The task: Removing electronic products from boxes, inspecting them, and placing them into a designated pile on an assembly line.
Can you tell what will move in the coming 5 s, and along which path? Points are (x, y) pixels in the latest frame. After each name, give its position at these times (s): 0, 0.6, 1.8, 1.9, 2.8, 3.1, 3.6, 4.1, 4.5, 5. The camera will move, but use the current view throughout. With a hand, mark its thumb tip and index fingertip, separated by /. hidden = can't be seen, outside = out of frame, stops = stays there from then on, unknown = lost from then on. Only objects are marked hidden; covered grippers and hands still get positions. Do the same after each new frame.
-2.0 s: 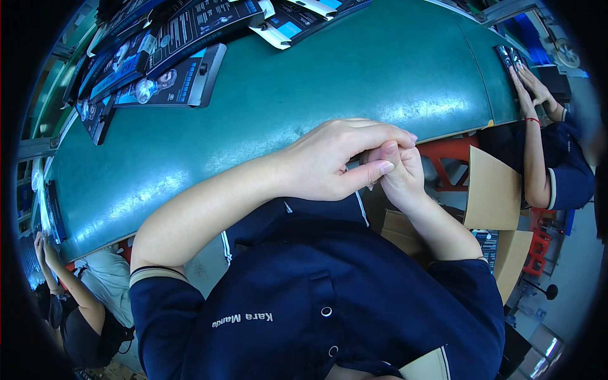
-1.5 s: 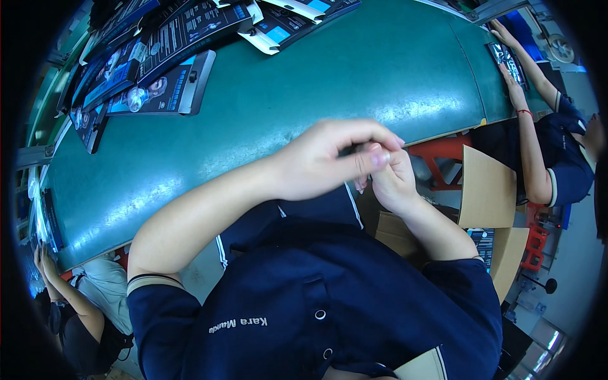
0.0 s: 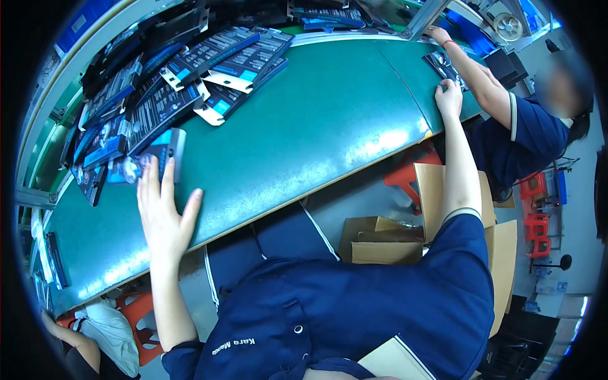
black and blue product box: (145, 160) (214, 187) (144, 253) (157, 242) (142, 233) (137, 223) (152, 213) (105, 249) stops
black and blue product box: (163, 110) (163, 110) (163, 110) (163, 110) (163, 110) (163, 110) (163, 110) (186, 196) (212, 219) (201, 216)
black tray with wrapped product: (445, 69) (426, 104) (255, 165) (235, 162) hidden hidden hidden hidden hidden hidden
black tray with wrapped product: hidden hidden hidden hidden (379, 115) (379, 115) (379, 115) (379, 115) (375, 99) (368, 133)
left hand: (194, 193)/(168, 160) (214, 201)/(192, 167) (240, 240)/(156, 141) (250, 219)/(141, 136) (167, 200)/(125, 181) (166, 186)/(141, 184) (194, 243)/(121, 193) (209, 213)/(184, 172) (258, 231)/(242, 184) (241, 224)/(216, 158)
right hand: (435, 85)/(440, 83) (439, 104)/(457, 110) (290, 127)/(288, 13) (244, 141)/(217, 48) (201, 193)/(194, 174) (207, 154)/(215, 134) (156, 160)/(154, 142) (251, 216)/(231, 192) (392, 109)/(397, 109) (389, 139)/(424, 110)

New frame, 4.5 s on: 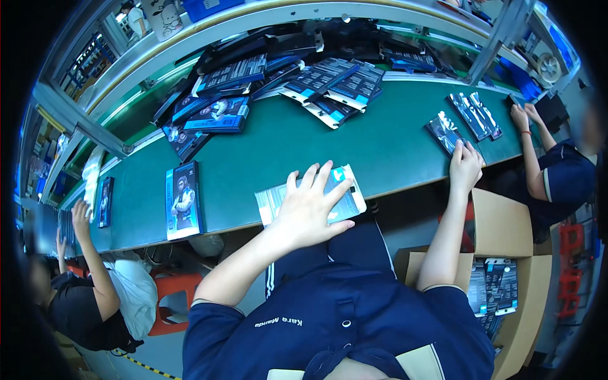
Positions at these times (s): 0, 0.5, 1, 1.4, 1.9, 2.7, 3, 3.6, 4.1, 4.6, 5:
black and blue product box: (309, 199) (308, 189) (318, 188) (316, 183) (297, 165) (257, 173) (179, 186) (178, 194) stops
black and blue product box: (318, 80) (318, 80) (318, 80) (318, 80) (318, 80) (318, 80) (299, 99) (299, 174) (325, 150) (291, 179) (331, 167)
black tray with wrapped product: (447, 134) (445, 153) (394, 134) (368, 150) hidden hidden hidden hidden hidden hidden hidden
black tray with wrapped product: hidden hidden (472, 116) (472, 116) (472, 116) (472, 116) (472, 116) (469, 144) (384, 138) (386, 143) (368, 119)
left hand: (348, 217)/(344, 175) (339, 205)/(333, 146) (345, 223)/(308, 118) (355, 203)/(309, 105) (323, 172)/(270, 148) (297, 212)/(261, 147) (216, 195)/(183, 164) (325, 197)/(323, 154) (354, 190)/(319, 113) (347, 212)/(310, 111) (368, 185)/(245, 109)
right hand: (460, 144)/(463, 145) (460, 158)/(484, 141) (419, 141)/(445, 100) (371, 158)/(372, 89) (322, 158)/(323, 125) (288, 123)/(287, 103) (316, 129)/(306, 129) (472, 152)/(489, 156) (409, 143)/(416, 120) (420, 142)/(437, 84) (369, 122)/(380, 90)

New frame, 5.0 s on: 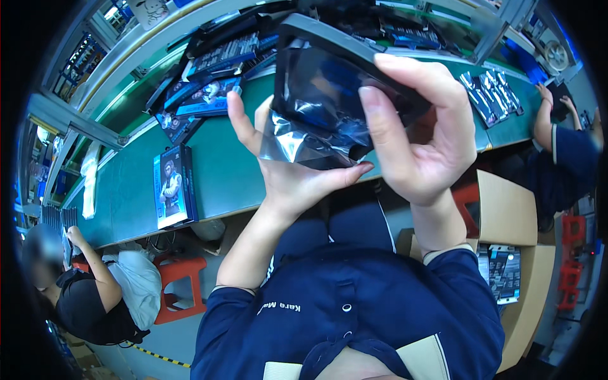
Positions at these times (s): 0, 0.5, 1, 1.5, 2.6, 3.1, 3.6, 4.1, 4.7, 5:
black and blue product box: (318, 152) (297, 137) (290, 147) (198, 154) (168, 191) stops
black and blue product box: (356, 60) (356, 60) (356, 60) (366, 56) (312, 163) (319, 163) (324, 152) (303, 130) (296, 146) (168, 160)
black and blue product box: (328, 84) (328, 84) (328, 84) (328, 84) (328, 84) (328, 84) (328, 84) (328, 84) (328, 84) (346, 76)
black tray with wrapped product: hidden (477, 109) (477, 109) (477, 109) (458, 132) (388, 115) (341, 102) hidden hidden hidden
left hand: (365, 168)/(228, 94) (265, 122)/(238, 105) (261, 146)/(231, 137) (231, 174)/(183, 136) (336, 192)/(332, 133) (347, 204)/(309, 103) (355, 177)/(280, 77) (285, 113)/(256, 104) (316, 196)/(295, 129) (198, 182)/(159, 156)
right hand: (360, 100)/(371, 64) (305, 114)/(310, 93) (278, 158)/(306, 132) (324, 80)/(330, 57) (466, 134)/(487, 140) (423, 112)/(431, 84) (350, 128)/(346, 67) (316, 127)/(320, 107) (306, 107)/(311, 89) (325, 111)/(327, 91)

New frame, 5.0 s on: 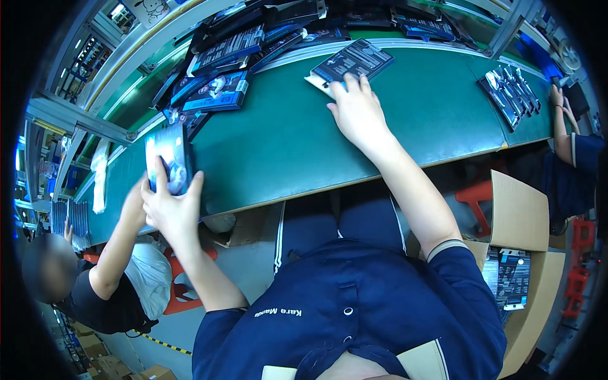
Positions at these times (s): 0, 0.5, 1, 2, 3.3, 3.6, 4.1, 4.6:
black and blue product box: (168, 160) (220, 171) (220, 171) (220, 171) (220, 171) (220, 171) (220, 171) hidden
black and blue product box: (351, 66) (299, 113) (330, 138) (343, 153) (296, 111) (296, 111) (215, 156) (137, 185)
black and blue product box: (217, 92) (217, 92) (217, 92) (217, 92) (217, 92) (217, 92) (217, 92) (227, 122)
black tray with wrapped product: (499, 100) (499, 100) (492, 108) (425, 89) hidden hidden hidden hidden
left hand: (201, 179)/(161, 154) (276, 166)/(267, 127) (363, 185)/(381, 133) (367, 196)/(340, 75) (292, 101)/(268, 95) (313, 129)/(286, 105) (255, 174)/(209, 137) (185, 167)/(165, 149)
right hand: (330, 103)/(333, 82) (385, 112)/(382, 101) (497, 123)/(521, 140) (451, 114)/(465, 82) (331, 87)/(342, 71) (324, 116)/(347, 92) (266, 116)/(265, 103) (263, 173)/(250, 157)

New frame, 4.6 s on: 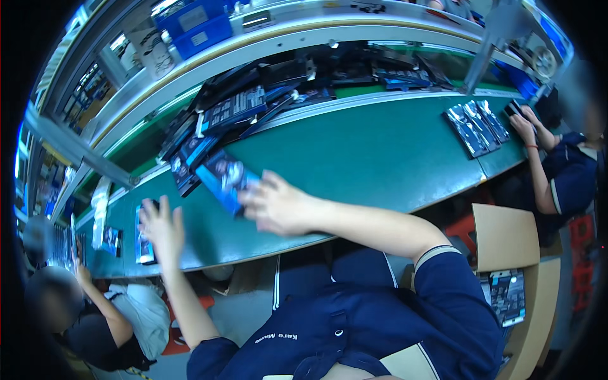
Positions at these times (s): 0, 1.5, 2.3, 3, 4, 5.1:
black and blue product box: (231, 180) (315, 221) (294, 200) (275, 187) (138, 234) (113, 232)
black and blue product box: (233, 108) (233, 108) (233, 108) (233, 108) (238, 109) (350, 185)
black tray with wrapped product: (465, 131) (385, 155) hidden hidden hidden hidden
black tray with wrapped product: (481, 126) (481, 126) (481, 126) (481, 126) (481, 126) (441, 162)
left hand: (188, 217)/(169, 199) (344, 240)/(303, 137) (349, 208)/(290, 179) (303, 181)/(279, 174) (177, 213)/(152, 194) (370, 207)/(377, 185)
right hand: (263, 228)/(252, 212) (417, 162)/(434, 135) (329, 190)/(333, 187) (325, 183)/(339, 168) (253, 131)/(224, 133) (452, 165)/(484, 164)

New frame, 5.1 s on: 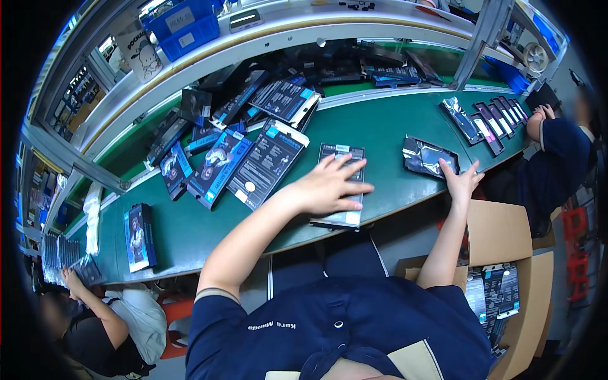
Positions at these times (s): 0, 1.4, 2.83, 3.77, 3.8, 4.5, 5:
black and blue product box: (338, 185) (279, 219) (313, 219) (174, 242) stops
black and blue product box: (267, 163) (267, 163) (267, 163) (286, 225) (286, 225) (293, 220) (288, 217)
black tray with wrapped product: (430, 159) (377, 187) hidden hidden hidden hidden hidden
black tray with wrapped product: (462, 121) (462, 121) (462, 121) (423, 153) (423, 159) (349, 190) (323, 196)
left hand: (359, 206)/(366, 184) (336, 239)/(318, 151) (323, 252)/(305, 191) (319, 243)/(319, 201) (318, 247)/(321, 203) (325, 248)/(279, 178) (329, 235)/(275, 153)
right hand: (442, 162)/(474, 160) (418, 162)/(433, 107) (324, 206)/(352, 188) (432, 161)/(457, 154) (436, 164)/(467, 161) (382, 173)/(386, 144) (357, 183)/(358, 128)

